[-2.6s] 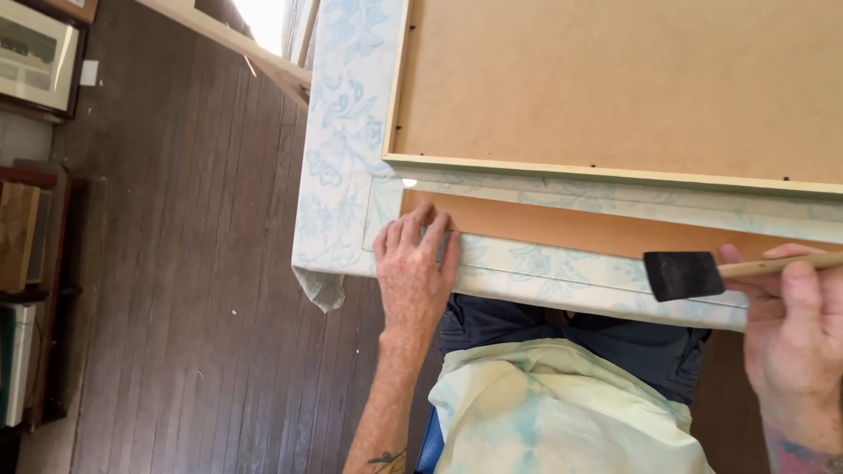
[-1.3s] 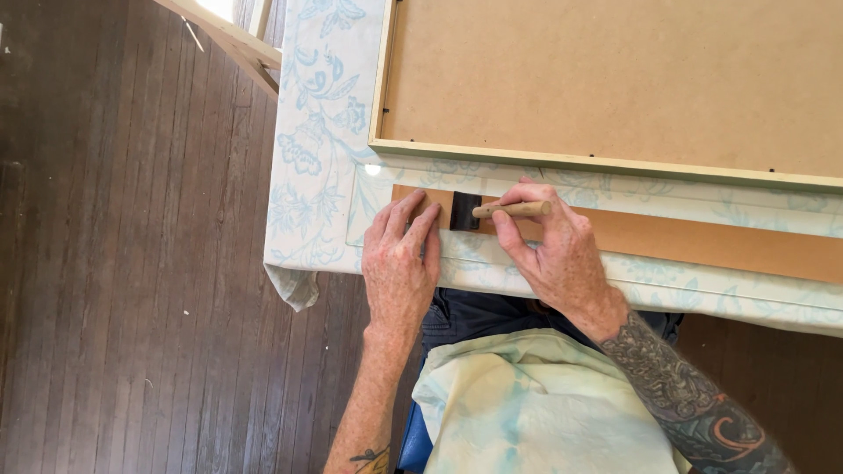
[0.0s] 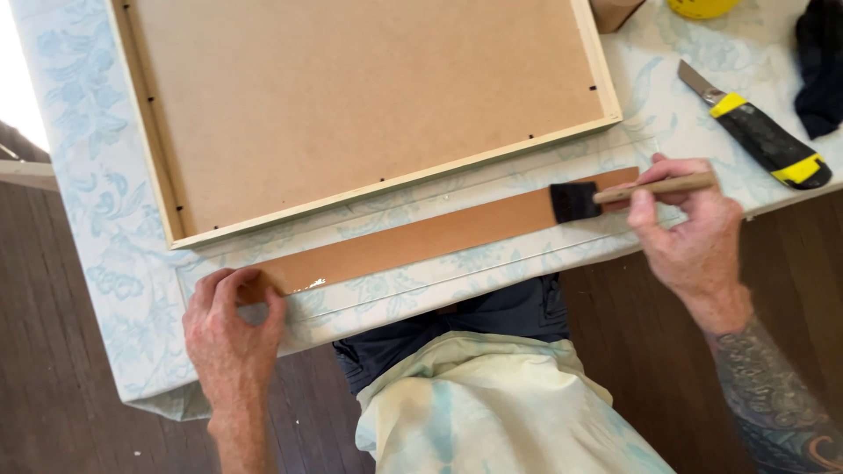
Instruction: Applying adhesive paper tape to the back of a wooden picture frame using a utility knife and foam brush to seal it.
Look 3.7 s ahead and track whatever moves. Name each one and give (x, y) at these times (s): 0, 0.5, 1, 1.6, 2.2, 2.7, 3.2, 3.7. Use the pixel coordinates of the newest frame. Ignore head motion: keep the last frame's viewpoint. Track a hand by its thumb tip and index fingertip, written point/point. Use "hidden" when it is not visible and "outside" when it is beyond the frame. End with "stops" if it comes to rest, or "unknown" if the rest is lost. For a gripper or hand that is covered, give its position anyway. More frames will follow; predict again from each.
black foam brush with wooden handle: (627, 192) (701, 159) (319, 268) (688, 195) (711, 169) (714, 173) (493, 153) (257, 277)
strip of brown paper tape: (441, 236) (443, 233) (448, 231) (435, 240) (440, 241) (443, 238) (417, 241) (383, 254)
left hand: (265, 294)/(257, 275) (263, 294)/(257, 277) (259, 290)/(246, 276) (261, 299)/(256, 283) (263, 298)/(253, 278) (265, 298)/(251, 283) (457, 299)/(423, 274) (459, 269)/(409, 261)
right hand: (640, 192)/(644, 179) (728, 157)/(727, 140) (322, 271)/(320, 270) (700, 189)/(699, 181) (717, 161)/(713, 158) (720, 170)/(715, 166) (494, 149)/(483, 154) (259, 288)/(277, 262)

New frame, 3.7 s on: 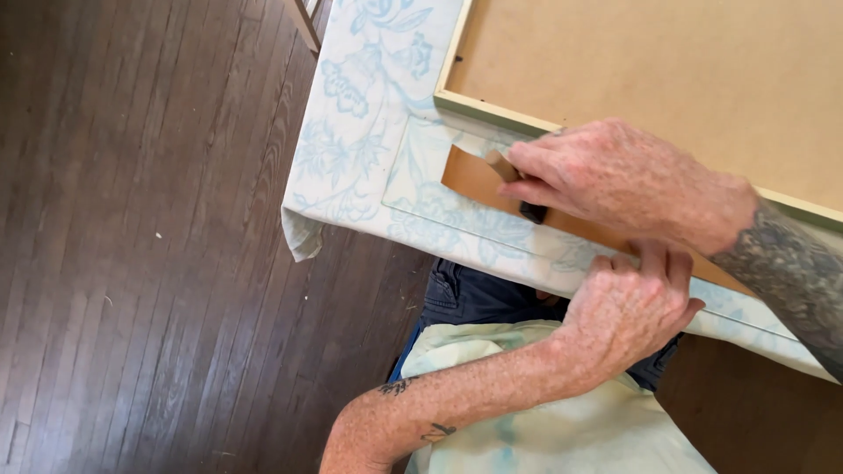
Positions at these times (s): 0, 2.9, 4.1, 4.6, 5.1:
strip of brown paper tape: (619, 238) (713, 240) (707, 246) (746, 245) (727, 202)
left hand: (699, 304)/(658, 265) (663, 246)/(690, 221) (677, 247)/(699, 209) (511, 208)/(527, 135) (447, 148)/(458, 45)

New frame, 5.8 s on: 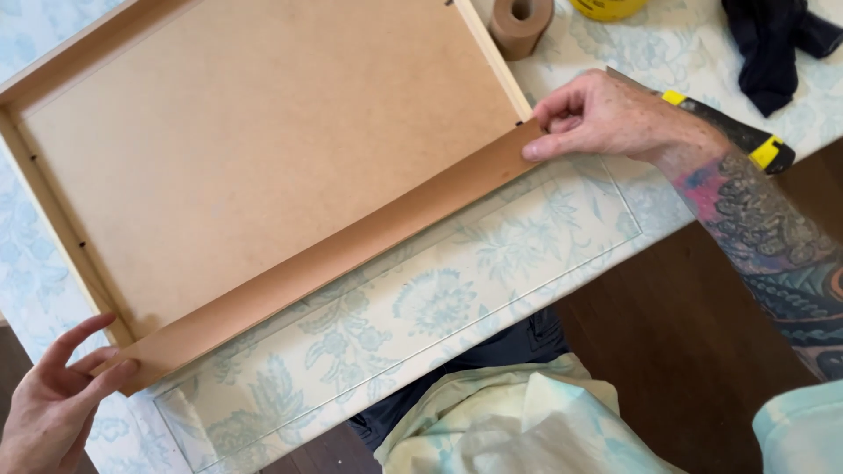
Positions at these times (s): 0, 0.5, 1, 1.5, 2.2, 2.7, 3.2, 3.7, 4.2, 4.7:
strip of brown paper tape: (342, 250) (355, 246) (353, 248) (355, 247) (357, 243) (365, 241) stops
left hand: (124, 365)/(114, 315) (117, 370)/(106, 336) (122, 366)/(109, 337) (121, 365)/(110, 336) (115, 373)/(103, 340) (116, 377)/(102, 342) stops
right hand: (527, 157)/(534, 139) (519, 161)/(533, 152) (520, 163)/(531, 156) (522, 165)/(525, 155) (529, 165)/(516, 130) (537, 164)/(555, 120) (538, 162)/(562, 126) (540, 161)/(560, 130) (532, 165)/(562, 124) (531, 166)/(557, 122)

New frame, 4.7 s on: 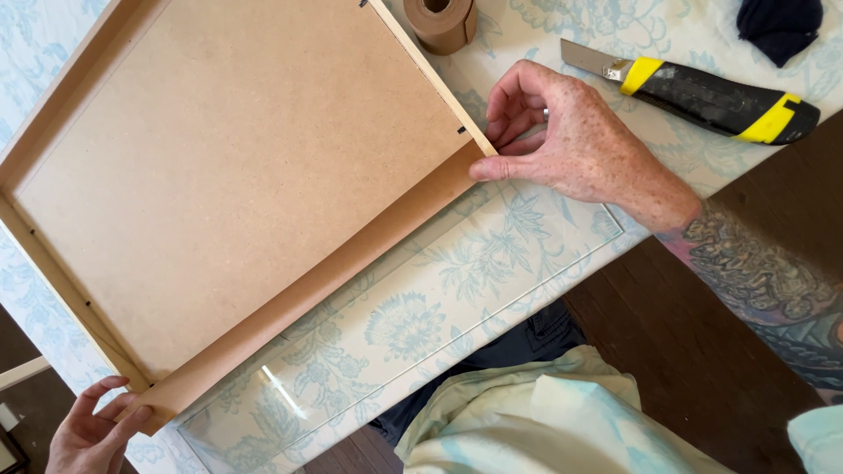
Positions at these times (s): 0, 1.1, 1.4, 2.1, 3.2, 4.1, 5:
left hand: (142, 414)/(126, 381) (128, 425)/(111, 387) (129, 423)/(114, 385) (131, 419)/(116, 384) (129, 422)/(116, 385) (129, 426)/(114, 383) (89, 409)/(104, 390)
right hand: (473, 179)/(494, 125) (473, 164)/(469, 157) (472, 158)/(468, 158) (477, 167)/(470, 155) (477, 180)/(452, 138) (485, 172)/(484, 116) (487, 174)/(502, 118)

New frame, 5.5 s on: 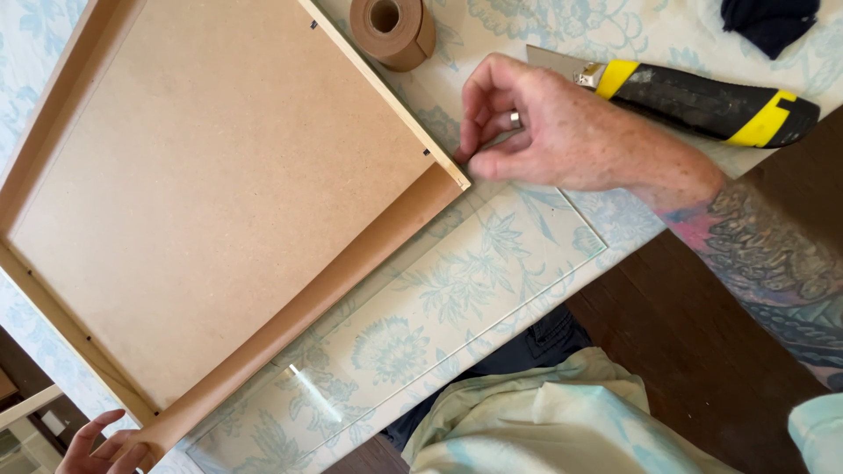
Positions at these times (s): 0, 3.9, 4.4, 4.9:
strip of brown paper tape: (319, 295) (162, 426) (189, 403) (178, 416)
left hand: (143, 452)/(129, 415) (137, 451)/(84, 439) stops

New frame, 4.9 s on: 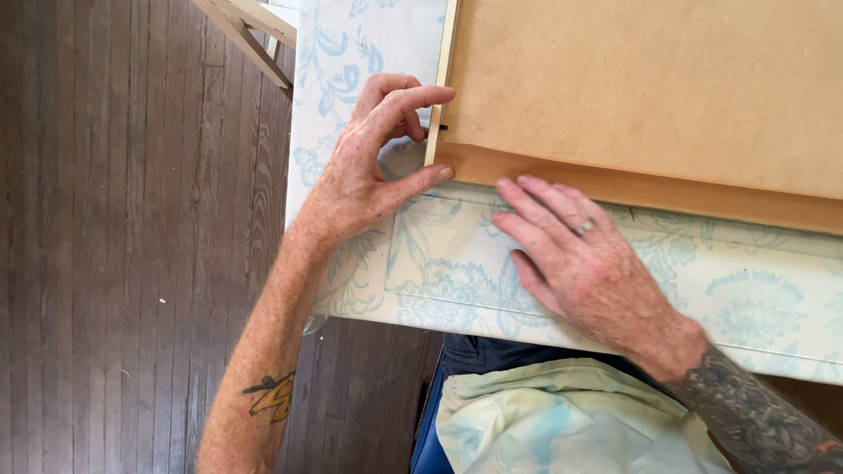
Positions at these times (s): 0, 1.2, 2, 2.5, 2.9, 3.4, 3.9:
strip of brown paper tape: (672, 195) (736, 206) (730, 203) (760, 208) (774, 211) (771, 212) (766, 214)
left hand: (449, 165)/(449, 97) (558, 209)/(592, 197) (611, 215)/(622, 202) (636, 210)/(648, 207) (725, 226)/(739, 213) (766, 238)/(794, 229) outside
right hand: (513, 255)/(498, 213) (644, 263)/(664, 222) (620, 283)/(641, 226) (668, 293)/(701, 244) (715, 290)/(764, 239) (831, 298)/outside outside

